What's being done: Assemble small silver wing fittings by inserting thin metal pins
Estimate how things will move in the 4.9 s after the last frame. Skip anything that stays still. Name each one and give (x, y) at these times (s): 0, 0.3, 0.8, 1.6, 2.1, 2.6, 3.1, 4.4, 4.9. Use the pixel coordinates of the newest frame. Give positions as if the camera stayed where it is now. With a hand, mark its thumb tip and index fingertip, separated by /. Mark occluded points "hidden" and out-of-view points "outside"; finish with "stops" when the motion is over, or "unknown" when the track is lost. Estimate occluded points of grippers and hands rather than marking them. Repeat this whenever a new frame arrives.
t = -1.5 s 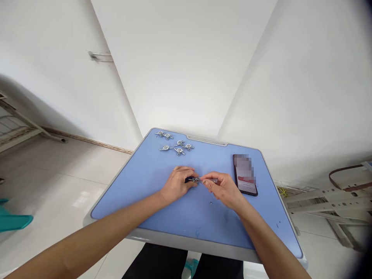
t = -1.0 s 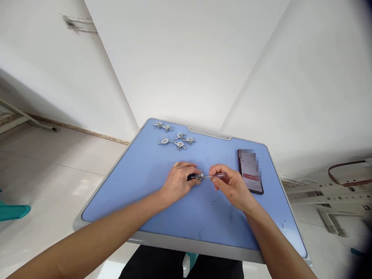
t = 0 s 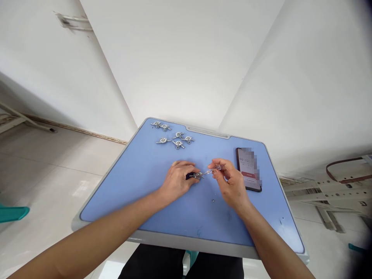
thin metal pin tool: (212, 170) (212, 171) (211, 170) (216, 174) (205, 181) hidden hidden hidden hidden
right hand: (215, 169)/(211, 162) (216, 170)/(211, 161) (215, 171)/(211, 160) (226, 173)/(216, 161) (204, 181)/(201, 183) (206, 183)/(204, 184) (214, 178)/(212, 179) (205, 173)/(201, 175) (206, 176)/(204, 179)

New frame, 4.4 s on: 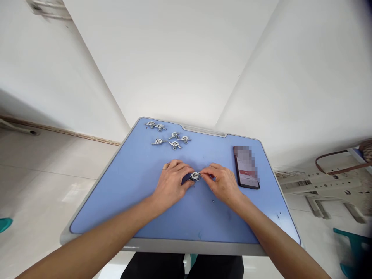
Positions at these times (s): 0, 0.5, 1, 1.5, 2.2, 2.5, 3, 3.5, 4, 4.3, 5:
left hand: (192, 179)/(195, 175) (195, 176)/(196, 176) (195, 178)/(199, 174) (193, 179)/(193, 179) (196, 180)/(193, 176) (196, 181)/(195, 175) (192, 181)/(195, 174) (186, 179)/(195, 167) (185, 175)/(195, 166) (185, 174)/(195, 169) (192, 178)/(196, 177)
right hand: (203, 173)/(200, 175) (205, 176)/(203, 180) (202, 181)/(204, 187) (204, 176)/(200, 176) (203, 172)/(198, 172) (203, 174)/(200, 174) (202, 180)/(196, 171) (199, 179)/(194, 175) (200, 179)/(197, 178) (199, 180)/(198, 177) (197, 182)/(197, 179)

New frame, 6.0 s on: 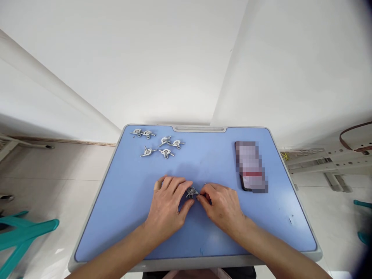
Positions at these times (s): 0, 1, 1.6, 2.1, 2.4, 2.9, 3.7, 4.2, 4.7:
left hand: (190, 196)/(192, 186) (187, 196)/(194, 180) (185, 197)/(188, 189) (180, 192)/(188, 183) (181, 187)/(189, 183) (181, 187)/(189, 183) (179, 188)/(190, 184) (182, 189)/(190, 184) (184, 190)/(191, 184)
right hand: (200, 195)/(202, 197) (198, 198)/(201, 200) (197, 197)/(197, 193) (192, 196)/(190, 186) (192, 192)/(190, 188) stops

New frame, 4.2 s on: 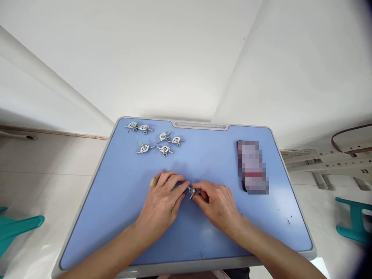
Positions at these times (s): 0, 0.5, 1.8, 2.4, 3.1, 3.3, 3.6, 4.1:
left hand: (182, 190)/(191, 184) (184, 191)/(191, 184) (187, 194)/(193, 183) (190, 200)/(192, 194) (190, 199)/(194, 195) (189, 199)/(194, 195) (192, 199)/(194, 194) (182, 197)/(191, 188)
right hand: (195, 194)/(191, 187) (194, 194)/(192, 189) (201, 196)/(197, 181) (200, 200)/(197, 193) (197, 198)/(196, 198) (197, 199)/(197, 199) (197, 199)/(196, 195) (202, 200)/(202, 201)

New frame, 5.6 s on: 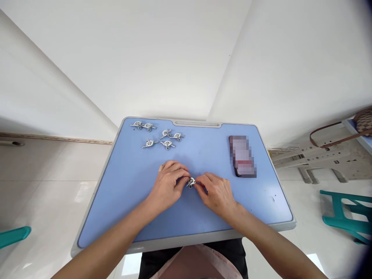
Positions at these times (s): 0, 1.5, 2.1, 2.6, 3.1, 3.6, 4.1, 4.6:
flat silver ring plate: (191, 181) (177, 180) (179, 175) (180, 175) (183, 175) (182, 176) (187, 190) hidden
left hand: (186, 176)/(190, 181) (179, 183)/(183, 180) (176, 177)/(181, 175) (177, 178)/(182, 175) (180, 178)/(185, 173) (181, 178)/(185, 175) (186, 190)/(194, 187) (180, 188)/(187, 179)
right hand: (195, 184)/(196, 182) (194, 186)/(196, 184) (193, 187)/(194, 189) (192, 188)/(195, 189) (190, 187)/(192, 187) (196, 189)/(194, 186) (193, 190)/(192, 194) (202, 189)/(196, 194)

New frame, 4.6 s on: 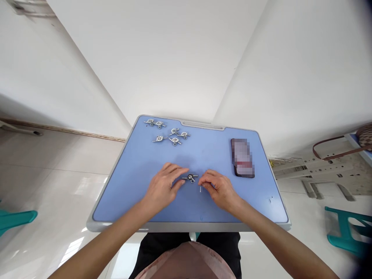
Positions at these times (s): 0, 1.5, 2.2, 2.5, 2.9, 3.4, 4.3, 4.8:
flat silver ring plate: hidden (200, 218) (196, 218) (195, 218) (195, 218) (196, 218) (196, 225) (198, 206)
left hand: (184, 178)/(191, 172) (197, 225)/(201, 222) (193, 219)/(197, 217) (186, 217)/(191, 222) (187, 219)/(191, 222) (187, 218)/(193, 221) (185, 219)/(196, 222) (197, 216)/(199, 216)
right hand: (204, 182)/(198, 186) (205, 214)/(200, 213) (205, 217)/(203, 217) (199, 221)/(199, 218) (198, 221)/(199, 217) (199, 221)/(200, 215) (201, 227)/(201, 230) (202, 211)/(203, 215)

